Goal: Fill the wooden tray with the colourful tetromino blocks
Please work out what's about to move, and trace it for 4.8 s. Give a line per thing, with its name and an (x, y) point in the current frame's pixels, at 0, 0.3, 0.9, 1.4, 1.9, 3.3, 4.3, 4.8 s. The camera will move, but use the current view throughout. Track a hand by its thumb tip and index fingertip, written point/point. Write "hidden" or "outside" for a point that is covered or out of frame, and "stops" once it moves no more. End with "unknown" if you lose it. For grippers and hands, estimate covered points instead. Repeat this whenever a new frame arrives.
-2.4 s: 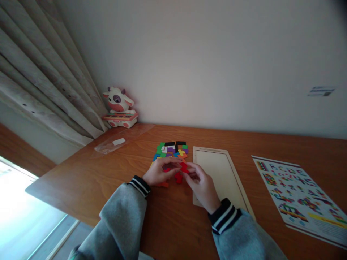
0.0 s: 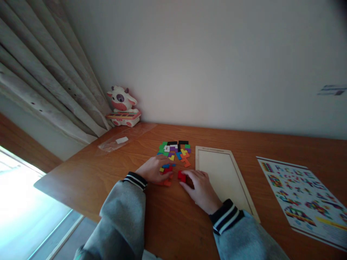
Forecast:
stack of red blocks: (182, 176) (182, 176) (182, 177) (182, 178) (184, 176) (188, 173) (185, 178) (184, 178)
red tetromino block: (169, 170) (169, 170) (172, 169) (177, 171) hidden hidden hidden hidden
left hand: (172, 174)/(177, 166) (167, 171)/(172, 172) (170, 172)/(176, 169) (175, 175)/(178, 168) (170, 167)/(176, 166) (177, 175)/(187, 167) (181, 182)/(190, 172) (182, 181)/(188, 175)
right hand: (182, 182)/(181, 175) (183, 182)/(182, 174) (182, 183)/(182, 175) (183, 185)/(182, 175) (185, 182)/(184, 171) (189, 177)/(188, 169) (185, 184)/(185, 174) (184, 185)/(185, 181)

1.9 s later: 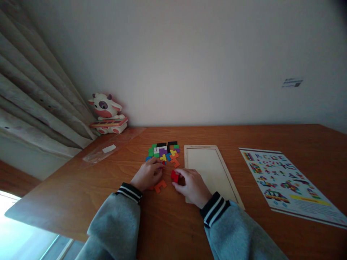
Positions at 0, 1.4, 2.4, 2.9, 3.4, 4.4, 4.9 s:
left hand: (160, 170)/(166, 169) (167, 178)/(176, 168) (171, 184)/(178, 172) (172, 182)/(177, 176) (172, 185)/(176, 177) (170, 179)/(174, 175) (172, 179)/(175, 170)
right hand: (175, 184)/(174, 172) (179, 178)/(177, 170) (176, 185)/(175, 175) (175, 186)/(175, 182) (175, 188)/(174, 180) (174, 183)/(176, 177) (175, 184)/(176, 177)

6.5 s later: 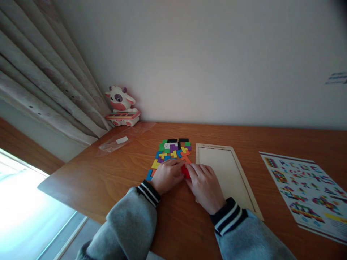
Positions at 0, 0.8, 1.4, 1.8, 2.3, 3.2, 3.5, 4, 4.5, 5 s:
wooden tray: (221, 176) (221, 176) (221, 176) (221, 176) (221, 176) (221, 176) (221, 176) (221, 176) (220, 177) (214, 180)
stack of red blocks: (185, 172) (186, 170) (185, 174) (177, 161) (163, 146) (187, 170) (189, 171) (225, 159) (219, 166) (206, 172)
left hand: (182, 172)/(186, 164) (182, 173)/(186, 163) (184, 168)/(186, 166) (173, 158)/(175, 155) (157, 145)/(159, 142) (188, 175)/(189, 168) (190, 177)/(191, 169) (206, 170)/(204, 170) (202, 179)/(210, 180) (209, 181)/(206, 172)
right hand: (189, 175)/(186, 167) (190, 175)/(187, 169) (183, 183)/(181, 171) (186, 175)/(191, 158) (197, 163)/(197, 160) (187, 175)/(185, 168) (193, 174)/(188, 170) (226, 162)/(223, 158) (225, 169)/(219, 164) (211, 174)/(208, 170)

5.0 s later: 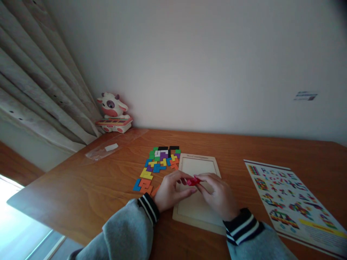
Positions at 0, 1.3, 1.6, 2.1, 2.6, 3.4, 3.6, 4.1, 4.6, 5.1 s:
stack of red blocks: (194, 181) (192, 194) (193, 188) (192, 185) (191, 188) (192, 192) (192, 190) (191, 186) (188, 181) (188, 183)
left hand: (195, 191)/(193, 181) (198, 204)/(195, 193) (197, 196)/(195, 185) (199, 195)/(196, 178) (199, 196)/(201, 186) (199, 204)/(202, 192) (199, 202)/(201, 188) (197, 199)/(197, 180) (192, 190)/(189, 174) (194, 198)/(192, 176)
right hand: (198, 183)/(196, 179) (190, 193)/(183, 189) (196, 187)/(187, 182) (194, 187)/(186, 179) (190, 191)/(184, 186) (190, 194)/(187, 186) (189, 195)/(185, 190) (188, 194)/(185, 192) (195, 184)/(188, 190) (195, 186)/(191, 191)

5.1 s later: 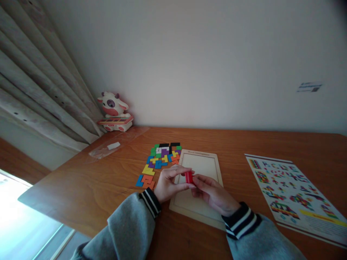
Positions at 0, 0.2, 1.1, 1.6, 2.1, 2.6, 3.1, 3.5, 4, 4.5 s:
stack of red blocks: (189, 177) (189, 177) (194, 179) (196, 176) (191, 178) (191, 180) (194, 181) (195, 180) (197, 181) (190, 180)
red tetromino block: hidden hidden hidden hidden hidden hidden hidden (188, 178) (185, 180) (182, 174)
left hand: (194, 191)/(192, 171) (193, 190)/(192, 172) (189, 183)/(191, 176) (189, 184)/(191, 174) (189, 183)/(191, 174) (188, 182)/(191, 173) (189, 183)/(192, 173) (187, 183)/(189, 172) (183, 181)/(184, 171) (179, 176)/(181, 167)
right hand: (195, 179)/(192, 185) (195, 179)/(189, 182) (195, 182)/(193, 181) (197, 178)/(196, 176) (189, 181)/(191, 181) (192, 179)/(189, 176) (196, 178)/(193, 178) (198, 178)/(196, 177) (202, 179)/(201, 177) (191, 188)/(185, 184)

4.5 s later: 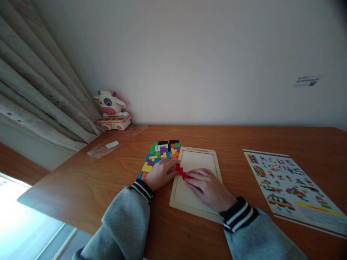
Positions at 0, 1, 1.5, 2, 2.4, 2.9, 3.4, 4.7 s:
stack of red blocks: (188, 176) hidden hidden hidden hidden (200, 177) (204, 175) (205, 177)
red tetromino block: (181, 171) (185, 172) (186, 172) (186, 171) (186, 171) (189, 173) stops
left hand: (178, 172)/(180, 164) (181, 176)/(185, 173) (183, 179)/(187, 176) (183, 178)/(186, 177) (183, 178)/(186, 177) (186, 183)/(190, 178) stops
right hand: (190, 184)/(183, 180) (192, 178)/(187, 176) (192, 179)/(186, 175) (192, 180)/(187, 174) (192, 180)/(187, 175) (196, 180)/(194, 172) (202, 177)/(198, 172) (203, 179)/(195, 175)

